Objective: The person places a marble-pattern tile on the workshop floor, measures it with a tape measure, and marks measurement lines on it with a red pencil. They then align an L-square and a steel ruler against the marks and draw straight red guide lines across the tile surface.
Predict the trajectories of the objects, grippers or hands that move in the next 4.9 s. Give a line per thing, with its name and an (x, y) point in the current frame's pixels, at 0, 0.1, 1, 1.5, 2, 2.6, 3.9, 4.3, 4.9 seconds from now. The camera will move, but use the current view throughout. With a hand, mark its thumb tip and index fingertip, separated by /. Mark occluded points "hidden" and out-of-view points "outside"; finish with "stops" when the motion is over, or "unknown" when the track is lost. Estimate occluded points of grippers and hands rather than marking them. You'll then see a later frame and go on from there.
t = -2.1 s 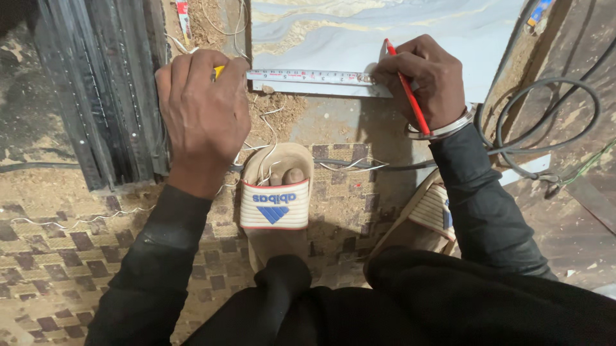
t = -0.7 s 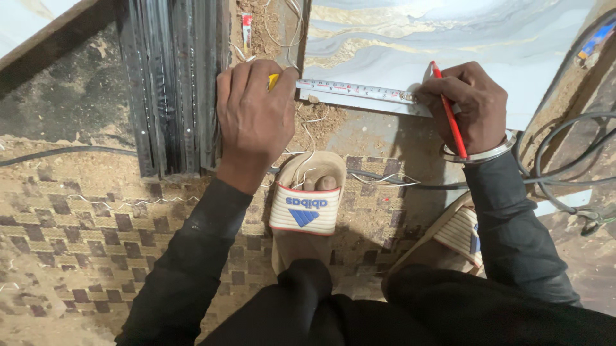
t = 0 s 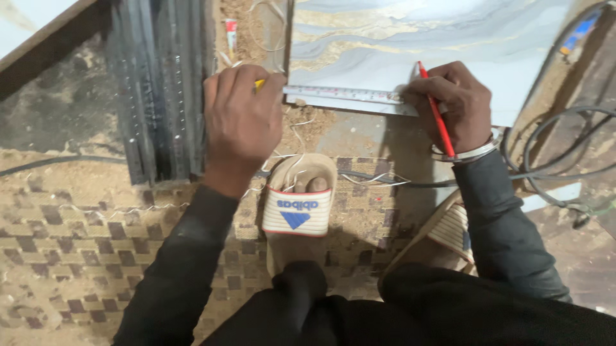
yellow tape measure: (258, 86) (265, 108) (268, 149) (257, 150) stops
red pencil: (436, 111) (456, 120) (483, 193) (565, 219) (544, 216) (598, 256) hidden hidden outside
steel L-square: outside outside outside outside outside outside hidden hidden (424, 12)
left hand: (277, 97)/(281, 79) (279, 104)/(283, 74) (288, 142)/(284, 117) (347, 153)/(356, 132) (378, 169)/(384, 149) (357, 163)/(364, 148) (365, 136)/(370, 104) unknown
right hand: (409, 93)/(415, 85) (430, 95)/(433, 91) (472, 163)/(465, 149) (525, 201)/(578, 180) (522, 195)/(559, 180) (574, 243)/(612, 222) unknown

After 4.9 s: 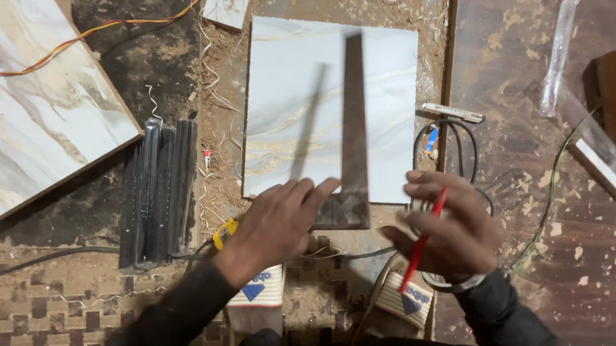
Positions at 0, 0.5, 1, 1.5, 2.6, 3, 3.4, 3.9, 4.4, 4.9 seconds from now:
red pencil: (424, 240) (408, 240) (392, 227) (367, 218) (366, 190) (367, 205) (365, 213) (366, 181) (382, 234) (385, 236)
steel L-square: (354, 139) (336, 142) (325, 143) (323, 148) (326, 148) (326, 151) (326, 151) (327, 151) (327, 147) (316, 142)
left hand: (311, 215)/(333, 183) (287, 210)/(322, 194) (287, 229)/(316, 198) (286, 218)/(320, 197) (284, 219)/(320, 194) (284, 220)/(321, 197) (285, 222)/(321, 196) (283, 221)/(319, 199) (287, 224)/(320, 197) (284, 209)/(304, 191)
right hand: (384, 228)/(401, 207) (400, 212)/(386, 196) (389, 206)/(366, 191) (343, 203)/(339, 196) (338, 171)/(336, 165) (340, 190)/(338, 186) (340, 200)/(337, 197) (337, 164)/(334, 163) (357, 224)/(352, 221) (362, 223)/(358, 217)

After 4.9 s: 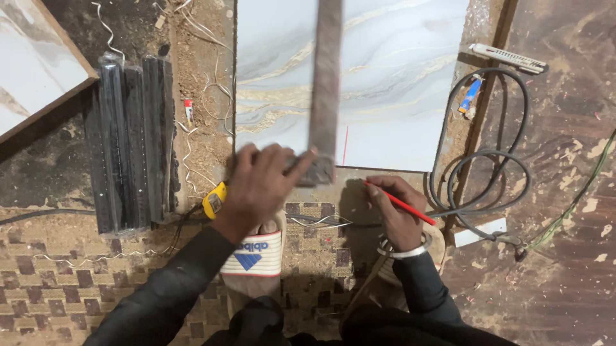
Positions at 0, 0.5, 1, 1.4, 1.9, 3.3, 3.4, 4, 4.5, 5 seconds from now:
yellow tape measure: (216, 201) (216, 201) (235, 202) (331, 210) (241, 148) (210, 159) stops
red pencil: (399, 203) (413, 204) (378, 212) (383, 215) (453, 180) (353, 174) stops
steel L-square: (326, 86) (259, 29) (260, 38) stops
left hand: (284, 168)/(309, 149) (232, 108)/(221, 67) (264, 215)/(235, 183) (343, 220)/(337, 197) (255, 149)/(245, 133) (233, 156)/(232, 137) stops
right hand: (373, 187)/(370, 180) (394, 180)/(385, 172) (359, 192)/(351, 182) (352, 204)/(349, 198) (439, 152)/(440, 154) (325, 161)/(325, 155) (325, 161)/(325, 155) (324, 158)/(324, 155) (321, 157)/(321, 154) (320, 155)/(318, 151)

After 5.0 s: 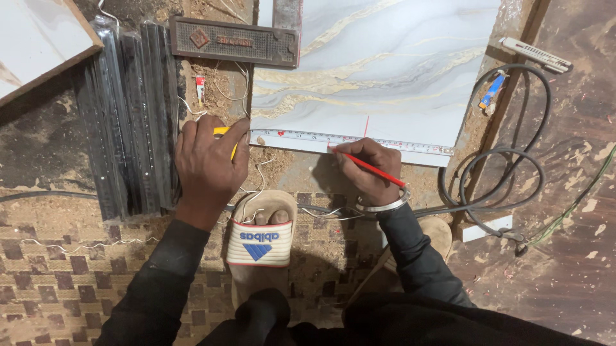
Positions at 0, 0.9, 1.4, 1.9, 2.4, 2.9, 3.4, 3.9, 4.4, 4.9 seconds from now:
yellow tape measure: (225, 140) (304, 199) (358, 205) stops
red pencil: (369, 167) (415, 236) (433, 232) (417, 233) (409, 211) (365, 194) (361, 194) (362, 194) (362, 193) (371, 192)
steel L-square: (287, 16) (287, 16) (287, 16) (298, 26) (331, 87) (354, 90) stops
left hand: (244, 139)/(246, 121) (324, 208)/(312, 168) (281, 106)/(254, 44) (272, 103)/(258, 59) (279, 165)/(288, 147) (294, 170)/(311, 151) (298, 170)/(334, 147) (296, 176)/(335, 150) (299, 176)/(334, 149) (291, 176)/(332, 150)
right hand: (337, 144)/(335, 139) (387, 217)/(382, 218) (404, 209)/(402, 205) (388, 210)/(384, 206) (386, 186)/(382, 177) (352, 180)/(351, 155) (350, 178)/(351, 153) (355, 182)/(352, 152) (354, 181)/(352, 151) (360, 170)/(358, 149)

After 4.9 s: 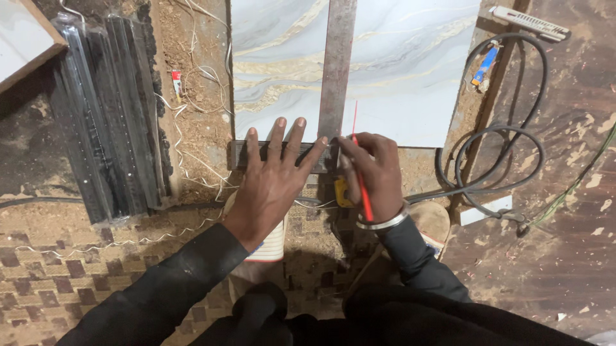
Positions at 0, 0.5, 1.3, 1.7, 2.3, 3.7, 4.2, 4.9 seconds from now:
red pencil: (362, 179) (409, 173) (397, 180) (367, 161) (354, 158) (367, 64) (366, 172) (375, 27)
steel L-square: (336, 71) (337, 72) (304, 67) (306, 68) (305, 67) (308, 55) (307, 49) (312, 42)
left hand: (279, 167)/(320, 137) (281, 165)/(322, 135) (248, 150)/(281, 133) (251, 153)/(289, 132) (254, 157)/(287, 131) (258, 163)/(288, 132) (255, 161)/(287, 130) (248, 177)/(288, 137)
right hand: (350, 157)/(346, 134) (390, 140)/(383, 125) (381, 152)/(368, 134) (350, 140)/(335, 137) (333, 147)/(325, 138) (336, 42)/(324, 43) (344, 162)/(334, 156) (343, 5)/(336, 16)

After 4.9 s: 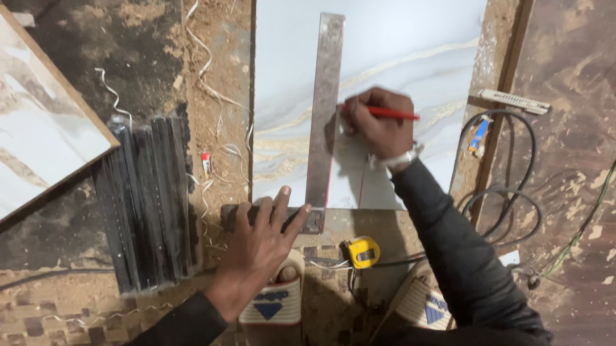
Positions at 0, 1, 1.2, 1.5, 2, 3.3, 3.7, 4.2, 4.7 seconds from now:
red pencil: (379, 111) (449, 232) (477, 235) (458, 230) (450, 231) stops
steel L-square: (324, 123) (339, 127) (379, 125) (443, 134) (441, 140) stops
left hand: (266, 240)/(303, 202) (290, 224)/(326, 201) (328, 227)/(357, 198) (382, 227)/(412, 202) (376, 220)/(407, 202) (371, 232)/(403, 217) stops
right hand: (351, 96)/(344, 102) (423, 215)/(415, 209) (462, 211)/(452, 200) (438, 214)/(451, 200) (434, 211)/(444, 200) (438, 215)/(438, 208) stops

